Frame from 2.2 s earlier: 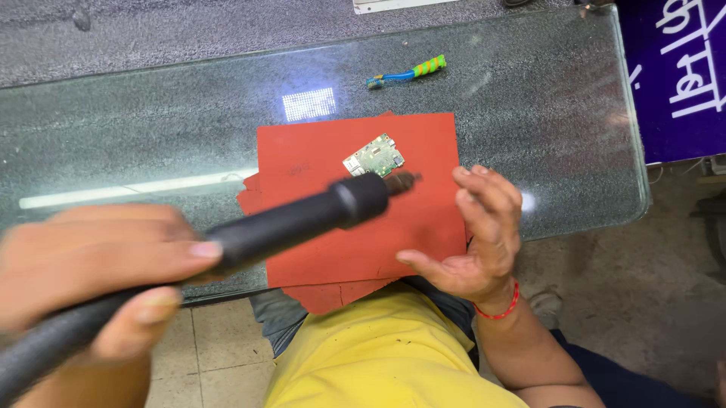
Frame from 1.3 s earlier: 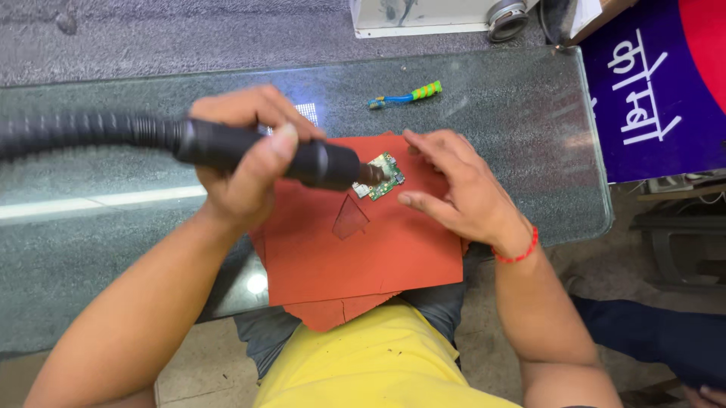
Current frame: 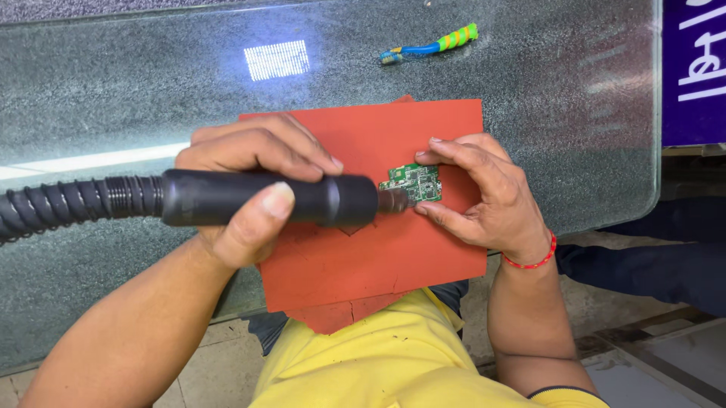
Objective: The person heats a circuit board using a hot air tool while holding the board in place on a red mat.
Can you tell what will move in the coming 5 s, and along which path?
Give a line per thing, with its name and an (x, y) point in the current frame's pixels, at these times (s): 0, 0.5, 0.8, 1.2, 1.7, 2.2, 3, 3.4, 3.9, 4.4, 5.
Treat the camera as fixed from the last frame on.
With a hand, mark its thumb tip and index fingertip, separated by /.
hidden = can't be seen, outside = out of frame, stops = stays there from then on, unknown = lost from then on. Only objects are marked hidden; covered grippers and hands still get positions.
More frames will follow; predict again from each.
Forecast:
black hot air gun with ribbed hose: (278, 199) (311, 194) (304, 181) (262, 149) (252, 172) (267, 181) (278, 193) (279, 199) (318, 186) (287, 189) (290, 173)
small green circuit board: (413, 185) (508, 171) (501, 173) (487, 175) (435, 158) (422, 158) (417, 162) (416, 165) (409, 172) (412, 166) (409, 164)
left hand: (295, 183)/(306, 171) (302, 184)/(317, 169) (295, 193)/(310, 157) (277, 144)/(288, 124) (333, 174)/(346, 147) (340, 187)/(349, 157) (353, 196)/(354, 168) (349, 198)/(353, 167) (375, 189)/(371, 173) (356, 195)/(361, 167) (360, 185)/(364, 161)
right hand: (419, 208)/(431, 143) (390, 224)/(399, 168) (401, 224)/(415, 162) (418, 196)/(438, 143) (414, 197)/(425, 144) (415, 197)/(422, 145) (423, 197)/(421, 145) (422, 198)/(421, 148) (432, 197)/(429, 148) (426, 194)/(423, 144) (423, 197)/(420, 145)

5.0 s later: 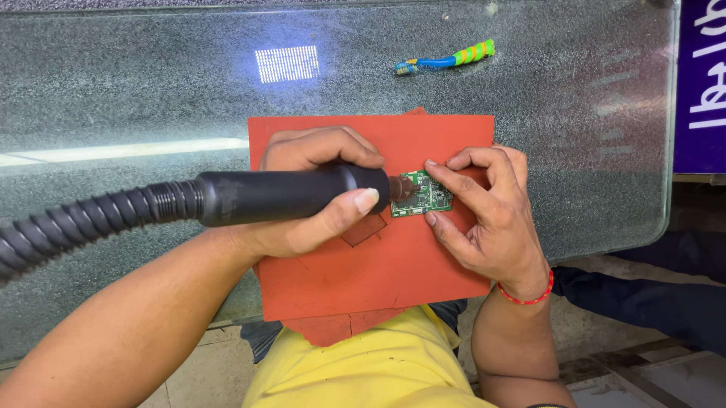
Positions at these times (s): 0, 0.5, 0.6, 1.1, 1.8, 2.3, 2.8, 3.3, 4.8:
black hot air gun with ribbed hose: (301, 195) (290, 196) (297, 215) (289, 220) (296, 216) (299, 217) (271, 192) (269, 168) (244, 180)
left hand: (371, 211)/(374, 185) (363, 208)/(361, 183) (363, 222)/(365, 191) (358, 231)/(365, 190) (362, 228)/(370, 187) (361, 225)/(365, 191) (329, 216)/(343, 178) (249, 149)/(257, 143) (250, 148)/(261, 147)

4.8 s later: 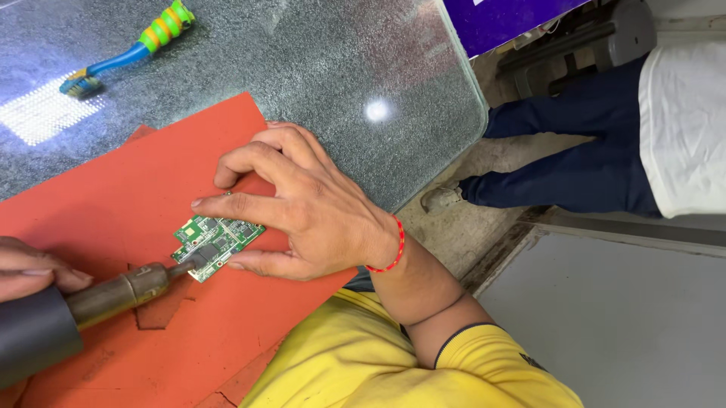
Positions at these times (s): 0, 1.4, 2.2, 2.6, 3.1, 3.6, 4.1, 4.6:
black hot air gun with ribbed hose: (45, 329) outside outside outside outside outside outside outside
left hand: (20, 295)/(50, 275) (30, 353)/(100, 288) (25, 347)/(95, 279) (28, 330)/(82, 264) (38, 336)/(89, 271) (51, 334)/(92, 271) (42, 337)/(90, 273) (51, 345)/(90, 276)
right hand: (237, 266)/(202, 211) (259, 250)/(212, 217) stops

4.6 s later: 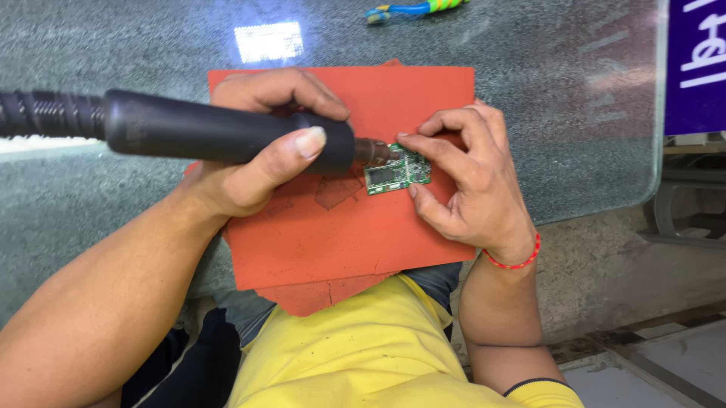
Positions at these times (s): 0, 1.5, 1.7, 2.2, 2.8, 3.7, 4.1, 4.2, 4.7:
black hot air gun with ribbed hose: (238, 136) (285, 131) (268, 127) (266, 154) (255, 156) (218, 153) (227, 157) (217, 155) (200, 130)
small green circuit board: (397, 170) (409, 177) (405, 173) (407, 171) (404, 148) (396, 151) stops
left hand: (314, 145)/(331, 123) (344, 142)/(356, 130) (338, 139)/(345, 143) (334, 166)/(349, 149) (323, 157)/(338, 134) (296, 162)/(312, 133) (305, 171)/(323, 146) (302, 163)/(317, 138) (288, 138)/(308, 115)
right hand: (414, 188)/(406, 140) (424, 195)/(418, 149) (423, 193)/(416, 148) (422, 193)/(418, 146) (421, 170)/(405, 119) (417, 180)/(401, 122) (413, 178)/(401, 120) (413, 180)/(401, 121) (409, 178)/(394, 121)

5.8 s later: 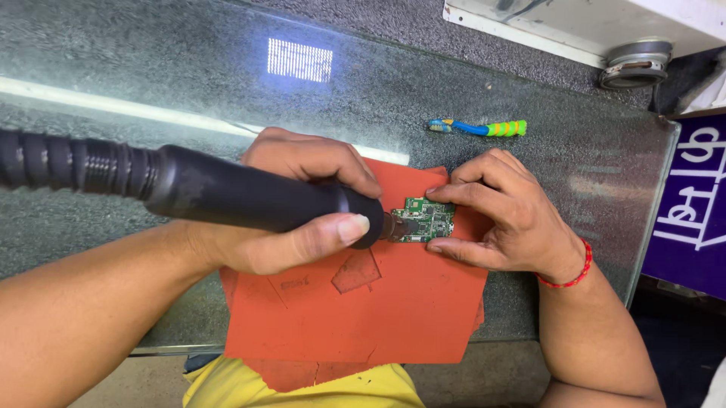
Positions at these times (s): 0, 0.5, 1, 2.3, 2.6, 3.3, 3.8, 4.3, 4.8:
black hot air gun with ribbed hose: (272, 203) (282, 222) (278, 225) (390, 190) (392, 195) (398, 213) (265, 209) (256, 194) (258, 188)
small green circuit board: (423, 221) (424, 220) (421, 218) (433, 207) (434, 210) (447, 217) (423, 209) stops
left hand: (350, 220)/(360, 194) (357, 250)/(372, 209) (352, 248)/(368, 198) (402, 213)/(403, 175) unknown
right hand: (434, 249)/(436, 195) (433, 254)/(436, 196) (429, 252)/(435, 195) (431, 246)/(444, 188) (429, 247)/(444, 190) (443, 254)/(461, 199) (439, 238)/(439, 185) (435, 233)/(437, 184) (435, 232)/(434, 182)

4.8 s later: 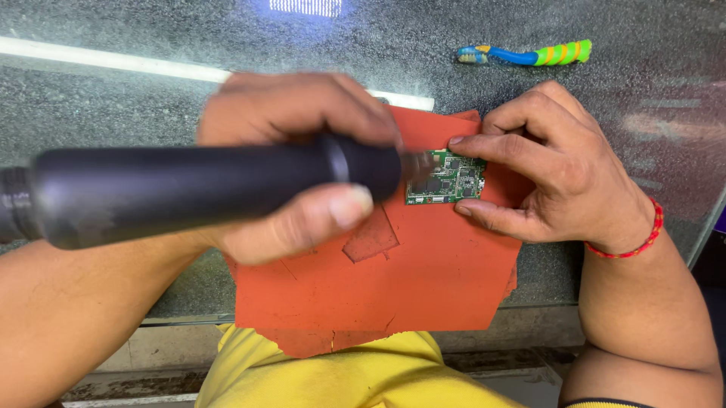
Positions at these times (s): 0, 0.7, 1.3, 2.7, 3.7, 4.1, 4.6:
black hot air gun with ribbed hose: (227, 184) (215, 165) (230, 172) (230, 184) (257, 195) (251, 188) (237, 168)
small green circuit board: (445, 179) (445, 180) (446, 178) (444, 180) (459, 174) stops
left hand: (350, 198)/(363, 139) (349, 197)/(362, 149) (350, 200)/(369, 143) (349, 213)/(364, 159) (344, 222)/(365, 168) (348, 218)/(369, 162) (343, 192)/(367, 128)

